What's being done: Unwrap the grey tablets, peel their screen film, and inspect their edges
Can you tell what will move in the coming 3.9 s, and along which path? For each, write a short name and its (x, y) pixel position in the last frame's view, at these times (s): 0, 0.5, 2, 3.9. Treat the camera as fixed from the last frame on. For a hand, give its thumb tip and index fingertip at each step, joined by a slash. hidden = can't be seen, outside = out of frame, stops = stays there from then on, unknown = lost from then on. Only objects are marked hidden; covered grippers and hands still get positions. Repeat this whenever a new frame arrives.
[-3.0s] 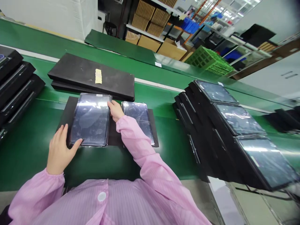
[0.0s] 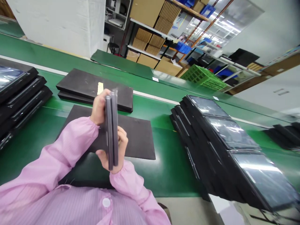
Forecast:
grey tablet in clear film: (115, 128) (119, 132) (132, 116) (102, 122)
grey tablet in clear film: (109, 131) (112, 133) (120, 119) hidden
right hand: (99, 156)/(115, 132) (117, 148)/(120, 130) (138, 127)/(130, 119) (79, 178)/(77, 181)

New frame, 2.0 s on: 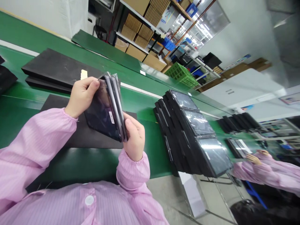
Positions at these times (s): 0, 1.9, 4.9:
grey tablet in clear film: (118, 108) (89, 115) (114, 119)
grey tablet in clear film: (104, 109) hidden (92, 122)
left hand: (100, 79)/(96, 93) (74, 132)/(74, 127) (56, 139)/(64, 126)
right hand: (125, 119)/(117, 111) (60, 176)/(58, 179) (18, 181)/(24, 185)

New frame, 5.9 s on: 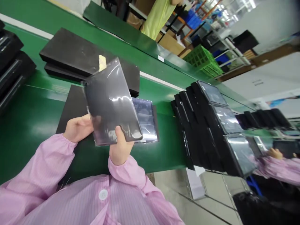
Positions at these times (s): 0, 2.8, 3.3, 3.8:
grey tablet in clear film: (112, 103) (231, 97) stops
left hand: (85, 122)/(96, 113) (164, 84)/(157, 76) unknown

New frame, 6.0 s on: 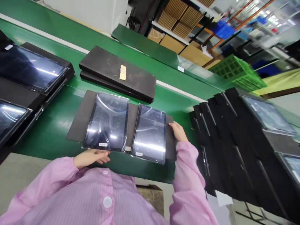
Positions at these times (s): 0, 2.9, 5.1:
black foam tray: (127, 127) (120, 127) (120, 127)
left hand: (109, 155)/(110, 159) (82, 150)/(87, 152) unknown
right hand: (169, 118)/(167, 117) (128, 129)/(126, 114) (210, 142)/(216, 136)

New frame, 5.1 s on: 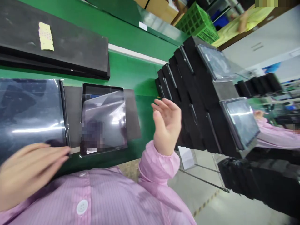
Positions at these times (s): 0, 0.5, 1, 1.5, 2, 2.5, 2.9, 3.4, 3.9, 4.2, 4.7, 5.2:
grey tablet in clear film: (30, 116) (30, 116) (47, 138) (51, 123) (70, 73) (73, 87) (78, 113) (110, 97) (117, 91) (117, 91) (116, 88) (118, 86)
grey tablet in clear film: (104, 120) (102, 122) (38, 137) (42, 124) (68, 98) (49, 101) (38, 124) (73, 101) (80, 91) (81, 92) (82, 88) (84, 84)
right hand: (157, 112)/(164, 103) (120, 137)/(122, 132) (62, 150)/(72, 142) (70, 124)/(87, 131) (87, 105)/(94, 111) unknown

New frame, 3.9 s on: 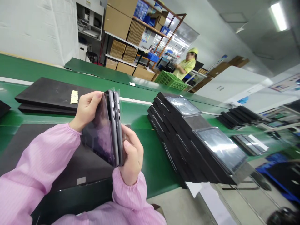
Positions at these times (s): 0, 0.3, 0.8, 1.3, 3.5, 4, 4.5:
grey tablet in clear film: (118, 128) (118, 127) (118, 126) (119, 124) (97, 120) (95, 115) (101, 110)
grey tablet in clear film: (101, 128) (101, 128) (102, 126) (103, 124) (85, 125) (86, 118) (89, 115)
left hand: (102, 91)/(101, 104) (102, 92)/(102, 104) (101, 92)/(96, 106) (102, 91)/(96, 105) (72, 74)/(89, 88) unknown
right hand: (123, 140)/(118, 124) (121, 151)/(119, 126) (123, 157)/(118, 127) (122, 153)/(120, 125) (90, 170)/(95, 138) (97, 140)/(93, 131) (105, 141)/(100, 128)

